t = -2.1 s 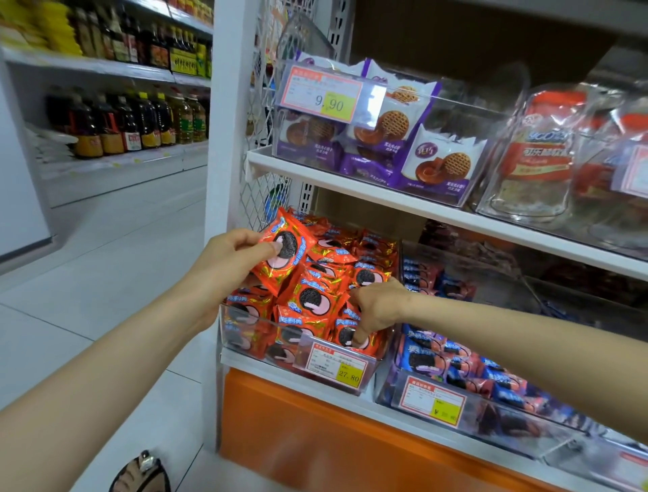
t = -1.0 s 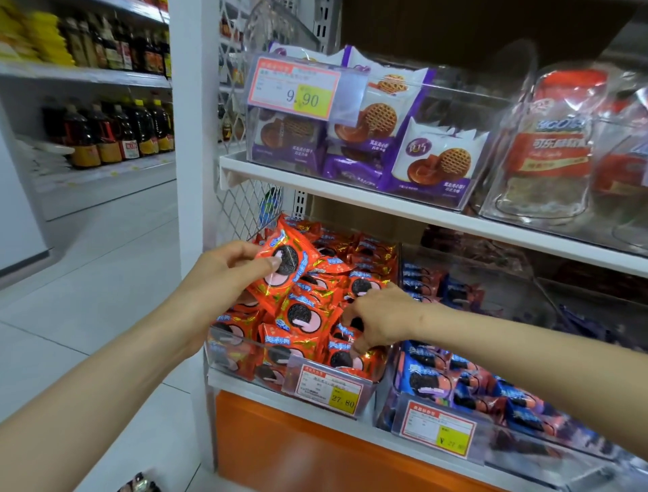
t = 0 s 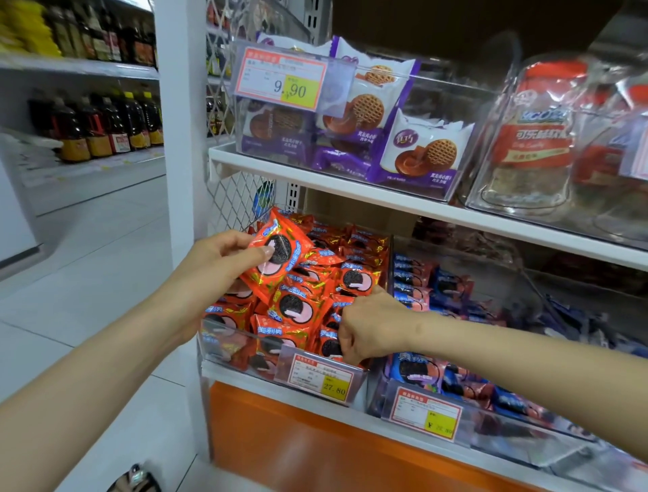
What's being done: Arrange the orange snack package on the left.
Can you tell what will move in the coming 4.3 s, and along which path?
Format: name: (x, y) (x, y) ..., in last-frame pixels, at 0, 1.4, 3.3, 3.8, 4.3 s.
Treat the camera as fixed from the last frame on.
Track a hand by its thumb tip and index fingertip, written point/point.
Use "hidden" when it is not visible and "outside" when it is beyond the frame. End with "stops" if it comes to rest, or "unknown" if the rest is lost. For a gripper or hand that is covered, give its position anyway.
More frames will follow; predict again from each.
orange cookie snack packet: (275, 254) (274, 256) (440, 282) (433, 283) (430, 281)
right hand: (346, 351)/(350, 347) (347, 363)/(351, 347) (442, 292)/(445, 271) (436, 291)/(439, 269) (433, 292)/(437, 270)

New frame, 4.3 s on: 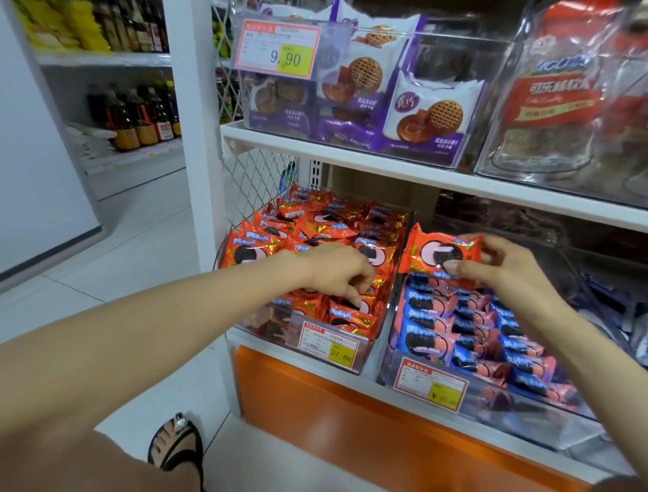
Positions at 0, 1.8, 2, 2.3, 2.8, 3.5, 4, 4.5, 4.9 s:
orange cookie snack packet: (440, 255) (460, 251) (451, 244) (401, 229) (381, 233) (354, 264) (356, 275) (358, 273) (361, 275)
orange cookie snack packet: (327, 224) (327, 224) (327, 224) (327, 224) (337, 217) (329, 213) (327, 193) (320, 209) (313, 204)
right hand: (443, 266)/(448, 243) (458, 263)/(462, 242) (441, 257)/(452, 236) (397, 237)/(401, 213) (371, 243)/(374, 205) (356, 271)/(367, 255) (366, 267)/(366, 252) (359, 257)/(354, 246) (362, 284)/(367, 233)

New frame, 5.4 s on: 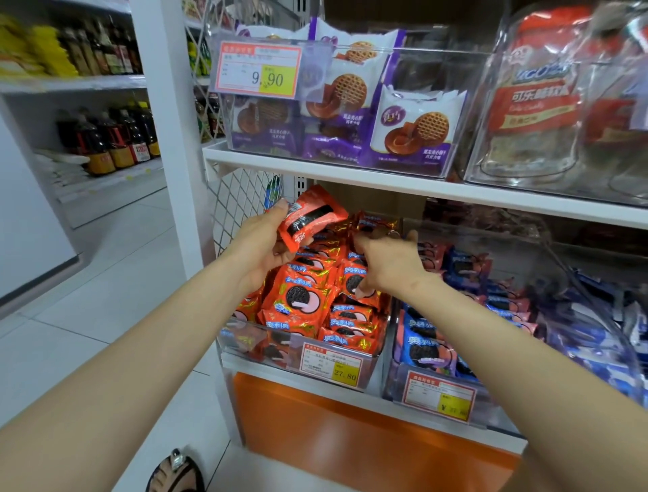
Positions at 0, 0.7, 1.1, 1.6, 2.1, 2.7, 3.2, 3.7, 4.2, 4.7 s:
orange cookie snack packet: (311, 217) (359, 238) (357, 247) (360, 256) (368, 274) (359, 301) (358, 300) (359, 303) (359, 303) hidden
orange cookie snack packet: hidden (298, 214) (298, 214) (298, 214) (298, 214) (298, 214) (297, 220) (314, 217) (377, 243) (356, 310)
left hand: (288, 200)/(298, 215) (316, 207)/(317, 224) (346, 249)/(335, 249) (352, 260)/(346, 256) (302, 225)/(308, 232) (293, 241)/(296, 241) (293, 228)/(286, 211) (322, 234)/(302, 201) (308, 232)/(302, 223) (300, 296)/(298, 264)
right hand: (355, 293)/(359, 244) (358, 239)/(361, 233) (358, 250)/(354, 232) (368, 245)/(363, 235) (358, 268)/(380, 266) (355, 292)/(354, 276) (353, 290)/(359, 274) (361, 237)/(361, 247) (370, 240)/(375, 232) (345, 305)/(336, 278)

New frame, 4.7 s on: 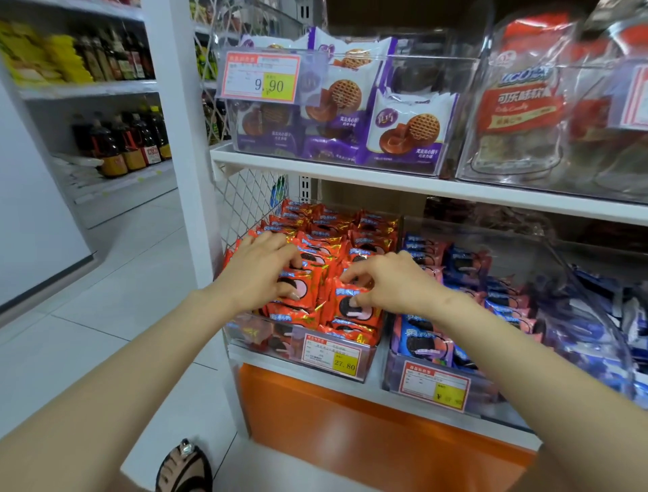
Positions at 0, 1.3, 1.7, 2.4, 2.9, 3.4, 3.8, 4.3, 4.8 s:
orange cookie snack packet: (296, 288) (296, 288) (296, 288) (296, 288) (296, 288) (296, 288) (294, 291) (295, 288) (304, 255)
left hand: (302, 291)/(300, 260) (305, 304)/(315, 275) (307, 298)/(317, 271) (303, 288)/(310, 268) (308, 294)/(316, 268) (235, 270)/(236, 259) (263, 320)/(298, 307) (288, 311)/(313, 298) (250, 275)/(257, 269)
right hand: (344, 299)/(337, 274) (347, 314)/(359, 270) (350, 299)/(361, 259) (345, 299)/(349, 265) (344, 293)/(350, 267) (327, 285)/(320, 268) (294, 290)/(305, 268) (293, 285)/(300, 264) (309, 259)/(317, 243)

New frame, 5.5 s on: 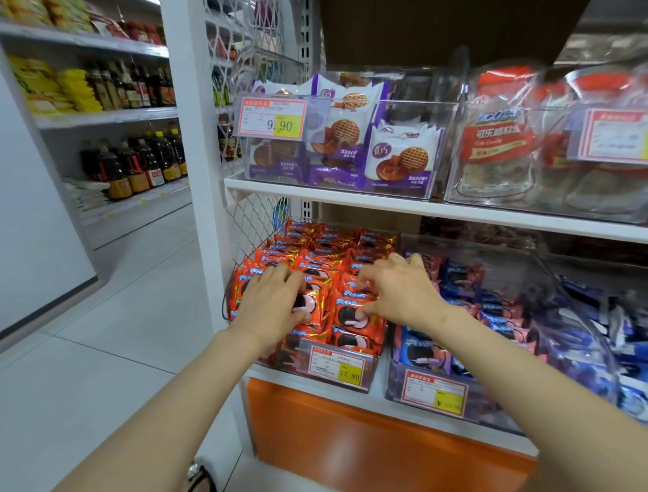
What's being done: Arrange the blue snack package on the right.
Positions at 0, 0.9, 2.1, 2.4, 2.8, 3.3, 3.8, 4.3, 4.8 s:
left hand: (315, 307)/(308, 277) (347, 345)/(343, 335) (611, 323)/(583, 299) (596, 312)/(576, 297) (587, 310)/(575, 296) (585, 309)/(577, 297) (581, 306)/(571, 295) (584, 306)/(575, 296) (589, 304)/(573, 289)
right hand: (351, 308)/(358, 281) (425, 334)/(423, 334) (592, 315)/(598, 288) (569, 332)/(543, 290) (625, 334)/(603, 294) (622, 337)/(606, 317) (641, 339)/(608, 322) (545, 307)/(545, 280) (577, 284)/(577, 272)

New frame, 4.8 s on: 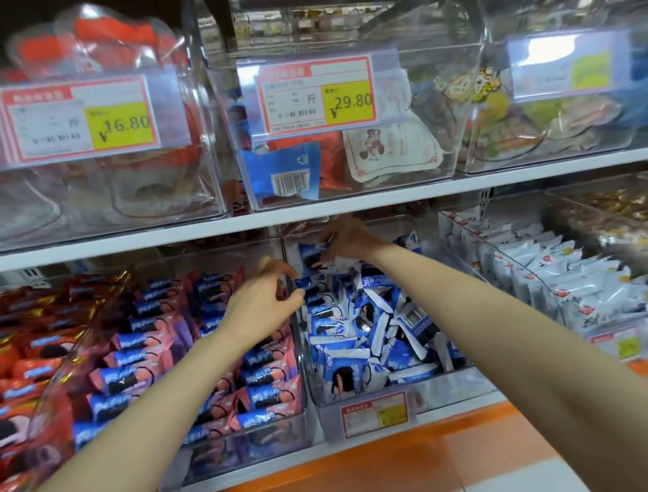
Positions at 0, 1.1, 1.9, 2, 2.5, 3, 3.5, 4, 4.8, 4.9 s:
blue and white cookie snack packet: (318, 256) (379, 240) (381, 235) (383, 235) (382, 233) (382, 230) (384, 232) (382, 232) (386, 231) (387, 230)
blue and white cookie snack packet: (345, 374) (345, 374) (345, 374) (345, 374) (345, 374) (345, 374) (345, 374) (345, 374) (332, 343) (333, 336)
left hand: (305, 285)/(295, 272) (315, 290)/(324, 284) (328, 307)/(323, 293) (323, 317)/(322, 300) (326, 307)/(319, 291) (325, 313)/(318, 297) (333, 333)/(328, 323) (321, 317)/(319, 307) (338, 342)/(341, 326) (335, 331)/(333, 317)
right hand: (316, 259)/(319, 244) (383, 247)/(385, 231) (384, 239)/(387, 225) (385, 239)/(388, 226) (385, 237)/(386, 221) (386, 236)/(387, 220) (388, 234)/(389, 219) (386, 234)/(388, 218) (391, 234)/(392, 220) (392, 234)/(392, 220)

